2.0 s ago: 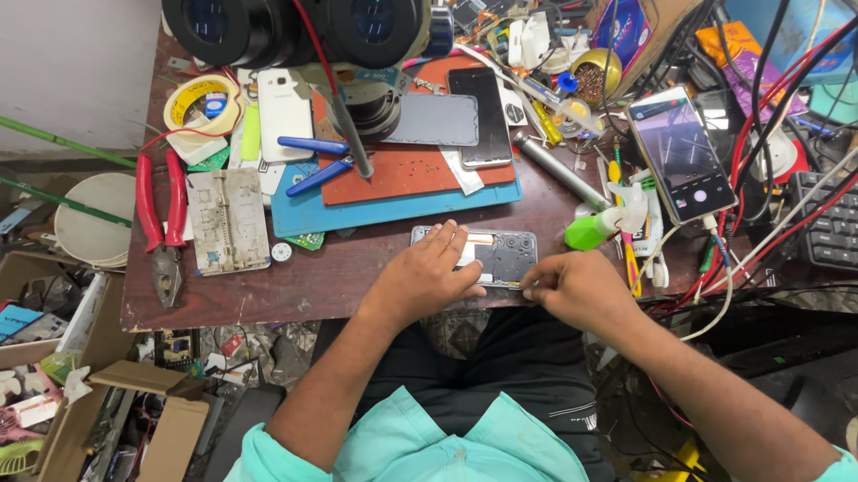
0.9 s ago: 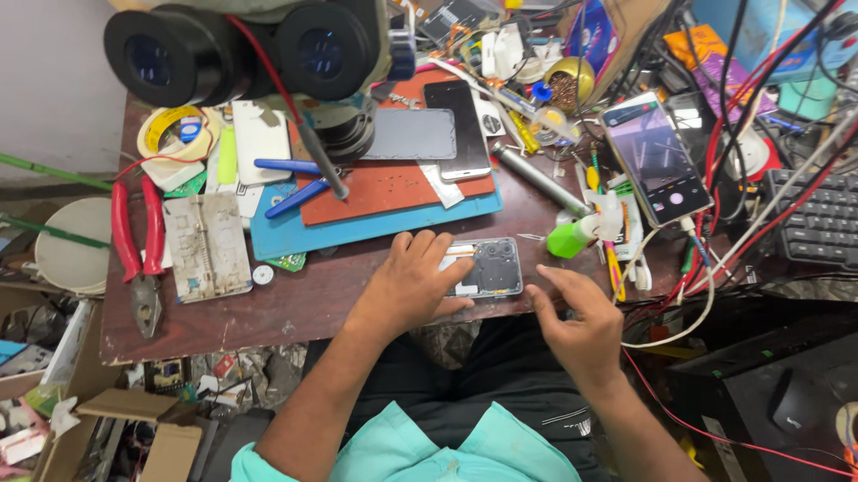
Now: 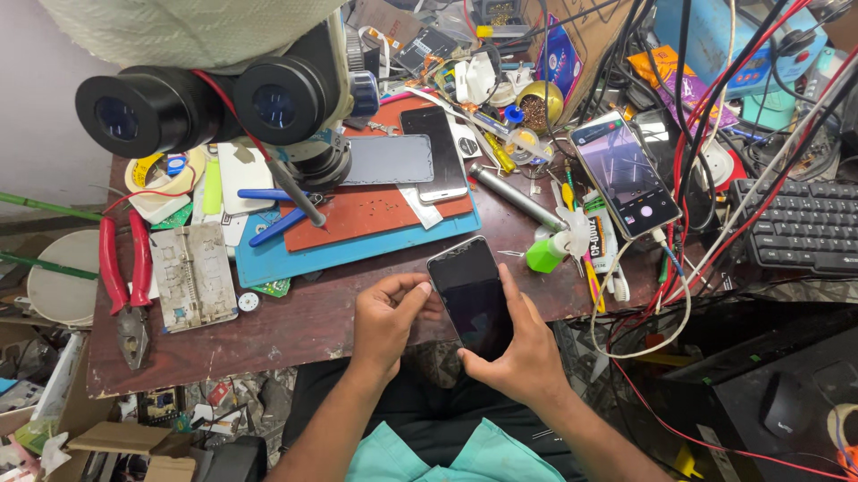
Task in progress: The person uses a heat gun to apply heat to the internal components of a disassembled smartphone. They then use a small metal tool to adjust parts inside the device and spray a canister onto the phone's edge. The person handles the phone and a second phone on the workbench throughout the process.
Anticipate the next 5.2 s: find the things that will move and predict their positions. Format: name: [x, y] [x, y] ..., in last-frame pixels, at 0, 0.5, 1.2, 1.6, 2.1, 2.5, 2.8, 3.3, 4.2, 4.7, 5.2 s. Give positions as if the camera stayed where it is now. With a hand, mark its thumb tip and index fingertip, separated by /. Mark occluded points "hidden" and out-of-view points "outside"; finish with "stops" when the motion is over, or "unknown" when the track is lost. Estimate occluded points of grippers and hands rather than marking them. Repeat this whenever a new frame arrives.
black-screened smartphone with back cover removed: [471, 300] [468, 301] [473, 275] [476, 268] [475, 263] [466, 228] [458, 226] [426, 303] [428, 314] stops
smartphone with lit screen and charging cable: [625, 175] [625, 175] [625, 175] [625, 175] [625, 175] [625, 175] [625, 175] [625, 175] [621, 165] [625, 207] [591, 254]
SIM card tray: hidden hidden hidden [432, 259] [406, 253] [347, 225] [347, 222] [344, 228] stops
left hand: [424, 285]/[432, 279] [429, 285]/[424, 284] [436, 253]/[435, 253] [428, 251]/[436, 243] [397, 248]/[403, 238] [341, 222]/[336, 226] [341, 219]/[337, 232] [428, 274]/[417, 228] [425, 285]/[435, 237] stops
right hand: [464, 354]/[507, 259] [465, 354]/[504, 265] [465, 328]/[509, 242] [468, 322]/[512, 235] [466, 316]/[512, 231] [451, 276]/[503, 201] [445, 265]/[490, 207] [431, 330]/[448, 266] [586, 185]/[639, 121] [594, 239]/[661, 187] [564, 284]/[619, 245]

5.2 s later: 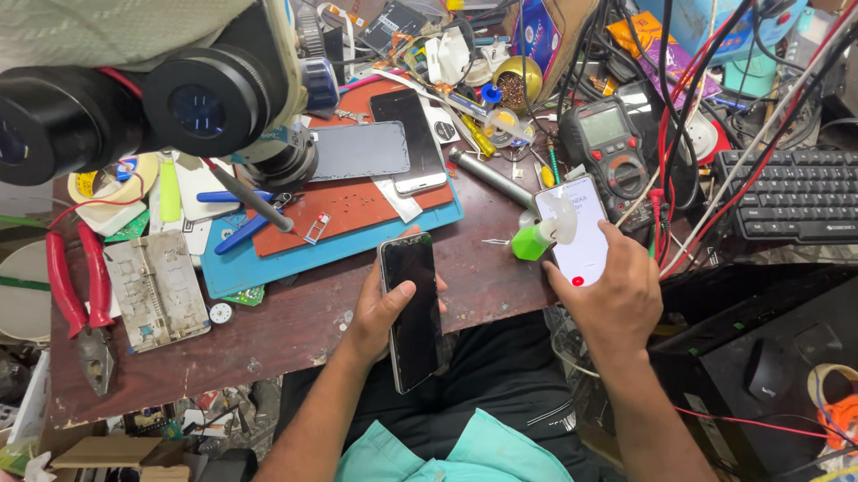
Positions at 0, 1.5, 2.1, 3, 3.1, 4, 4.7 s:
black-screened smartphone with back cover removed: [412, 312] [412, 312] [427, 336] [410, 364] [410, 366] [430, 366] [429, 371]
left hand: [410, 286]/[417, 231] [415, 285]/[380, 228] [422, 291]/[387, 275] [370, 378]/[359, 330] [360, 383]/[358, 334] [421, 367]/[378, 337] [423, 378]/[370, 350]
right hand: [552, 267]/[606, 224] [503, 375]/[542, 316] [456, 365]/[422, 327] [454, 407]/[413, 350] [454, 407]/[411, 351] [471, 397]/[430, 343] [461, 400]/[425, 351]

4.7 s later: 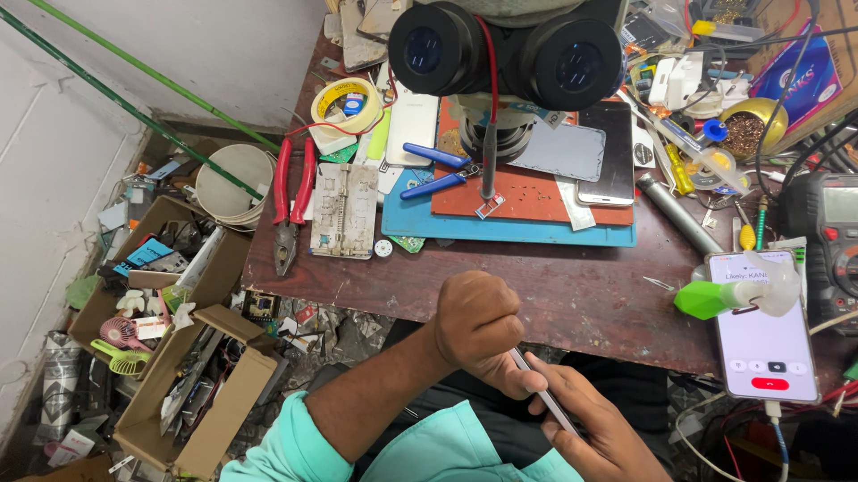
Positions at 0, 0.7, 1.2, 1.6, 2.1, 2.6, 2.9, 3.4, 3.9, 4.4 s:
black-screened smartphone with back cover removed: [536, 383] [545, 376] [594, 311] [517, 341] [504, 347] [508, 356] [512, 354] [511, 352] [511, 348] [549, 332]
thin flat metal pry strip: [575, 205] [575, 205] [575, 205] [575, 205] [575, 205] [575, 205] [575, 205] [575, 204] [578, 211] [638, 297]
left hand: [549, 386]/[496, 337] [542, 315]/[512, 312] [461, 207]/[458, 212] [533, 313]/[526, 250] [517, 323]/[528, 262] [524, 337]/[535, 275] [526, 337]/[536, 274] [526, 336]/[533, 271] [525, 331]/[531, 266] [564, 323]/[543, 259]
right hand: [549, 427]/[529, 362] [562, 424]/[542, 358] [578, 391]/[595, 314] [538, 394]/[541, 333] [551, 225]/[559, 202] [541, 51]/[550, 35] [598, 133]/[607, 134] [567, 218]/[585, 198] [561, 224]/[594, 191] [620, 305]/[606, 286]

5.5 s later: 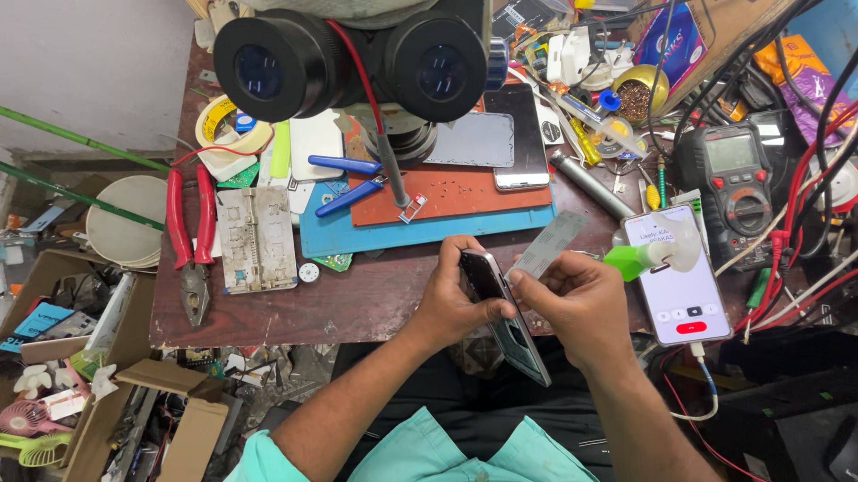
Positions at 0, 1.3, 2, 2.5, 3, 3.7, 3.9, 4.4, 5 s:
black-screened smartphone with back cover removed: [505, 317] [499, 321] [502, 320] [499, 325] [494, 328] [497, 326] [500, 324] [517, 288] [517, 273]
thin flat metal pry strip: [546, 246] [528, 250] [530, 245] [529, 241] [520, 153] stops
glue tube with nozzle: [693, 209] [693, 209] [693, 209] [693, 209] [693, 209] [682, 208] [693, 186] outside [657, 222]
left hand: [510, 316]/[482, 256] [507, 319]/[475, 261] [506, 318]/[479, 260] [511, 319]/[480, 261] [502, 317]/[474, 263] [506, 315]/[478, 261] [508, 312]/[480, 260] [527, 265]/[501, 219] [523, 246]/[497, 207]
right hand: [518, 279]/[519, 267] [502, 284]/[500, 248] [506, 279]/[508, 242] [517, 265]/[528, 234] [715, 200]/[735, 205] [676, 221]/[696, 212] [690, 178]/[707, 174] outside [578, 211]/[581, 183]

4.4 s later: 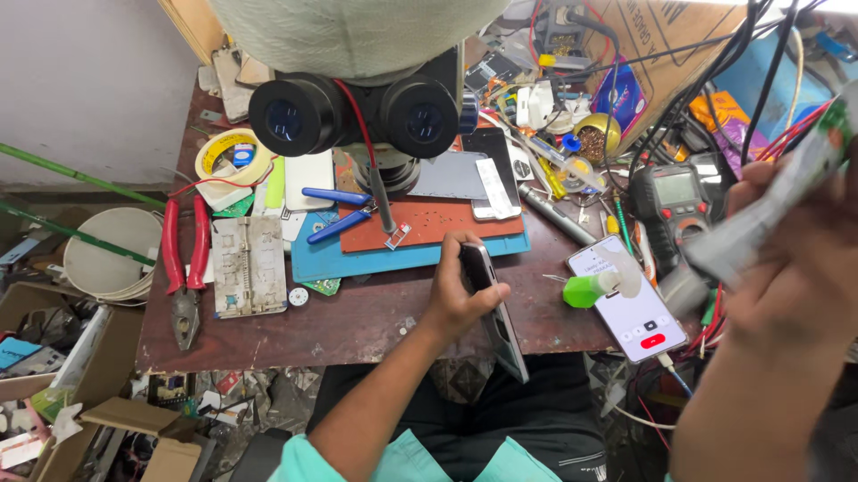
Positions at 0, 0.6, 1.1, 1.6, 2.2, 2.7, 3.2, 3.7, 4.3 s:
black-screened smartphone with back cover removed: [495, 312] [495, 298] [498, 302] [499, 300] [502, 298] [507, 298] stops
glue tube with nozzle: [780, 187] [610, 246] [561, 227] [550, 219] [548, 216] [542, 212] [552, 221] [553, 218] [556, 215]
left hand: [504, 290]/[479, 248] [499, 272]/[475, 236] [468, 247]/[478, 239] [470, 245]/[479, 241] [478, 246]/[484, 239] [488, 246]/[488, 238] [495, 248]/[491, 238] stops
right hand: [776, 210]/[815, 181] [546, 239]/[548, 214] [505, 257]/[509, 238] [498, 259]/[505, 223] [500, 259]/[505, 224] [502, 258]/[508, 224] [512, 260]/[527, 228] stops

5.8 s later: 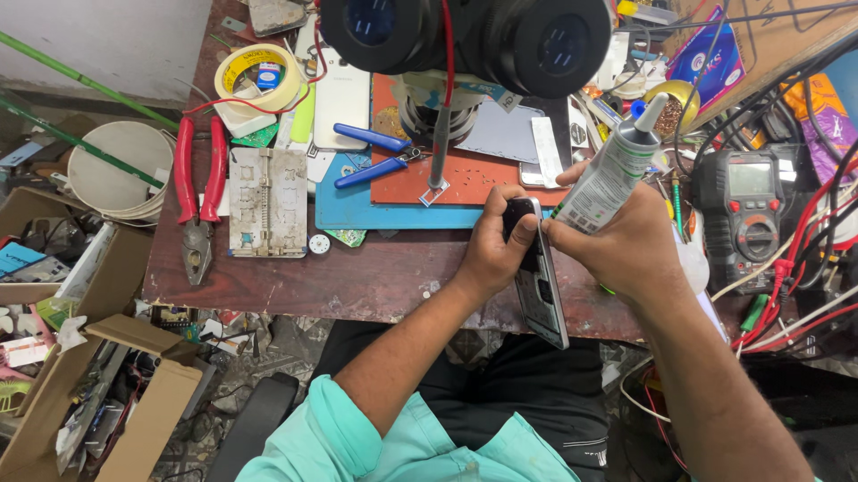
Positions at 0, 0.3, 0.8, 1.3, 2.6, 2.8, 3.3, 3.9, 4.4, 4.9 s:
black-screened smartphone with back cover removed: [536, 273] [535, 272] [523, 273] [510, 273] [511, 260] [497, 288] [498, 271] [509, 274] [514, 275] [522, 277]
glue tube with nozzle: [610, 177] [607, 179] [578, 185] [857, 183] [658, 168] stops
left hand: [532, 222]/[527, 204] [530, 220]/[525, 203] [513, 219]/[508, 203] [490, 217]/[494, 204] [515, 254]/[478, 239] [520, 259]/[476, 258] [512, 246]/[471, 242] [525, 243]/[485, 245] [525, 237]/[488, 242] [535, 242]/[492, 246]
right hand: [540, 228]/[562, 185] [538, 224]/[560, 181] [538, 237]/[546, 196] [764, 233]/[774, 216] [520, 302]/[527, 264] [505, 317]/[506, 278] [511, 293]/[507, 265] [512, 296]/[513, 266] [519, 294]/[518, 266] [527, 293]/[526, 265]

